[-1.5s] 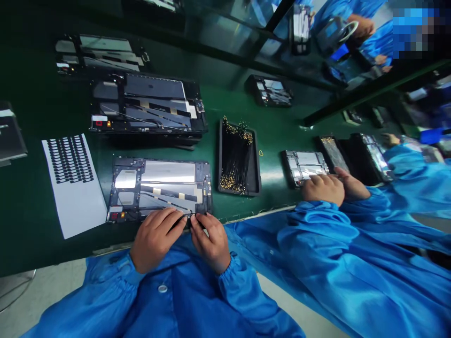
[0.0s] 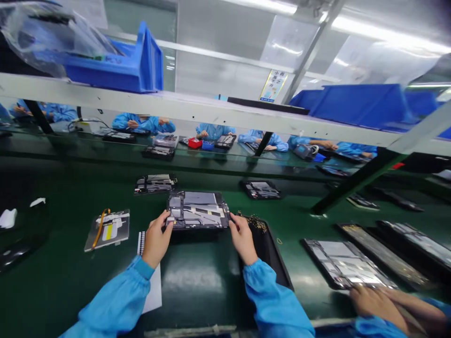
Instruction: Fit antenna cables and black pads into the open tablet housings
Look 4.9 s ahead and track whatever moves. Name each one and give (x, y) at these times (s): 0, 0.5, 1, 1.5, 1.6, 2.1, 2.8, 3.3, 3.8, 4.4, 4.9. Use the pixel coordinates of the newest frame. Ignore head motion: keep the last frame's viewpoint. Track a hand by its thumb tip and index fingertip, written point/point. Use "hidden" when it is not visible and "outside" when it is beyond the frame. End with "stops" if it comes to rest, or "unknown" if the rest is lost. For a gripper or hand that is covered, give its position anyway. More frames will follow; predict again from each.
open tablet housing: (155, 183) (147, 180) (146, 174) (208, 279) (212, 284) (197, 272) (195, 265) (195, 265) (201, 262) stops
small black pad: hidden hidden hidden hidden hidden hidden (156, 261) (217, 282) (197, 289) stops
left hand: (173, 224)/(171, 214) (132, 184)/(127, 184) unknown
right hand: (232, 222)/(229, 217) (172, 175)/(174, 177) (169, 172)/(171, 174) (251, 290)/(246, 282) (249, 296)/(245, 289) (217, 274)/(221, 265) (157, 263)/(160, 265) (211, 282)/(208, 282) (201, 298)/(198, 297) (200, 297)/(194, 296) (204, 296)/(201, 293)

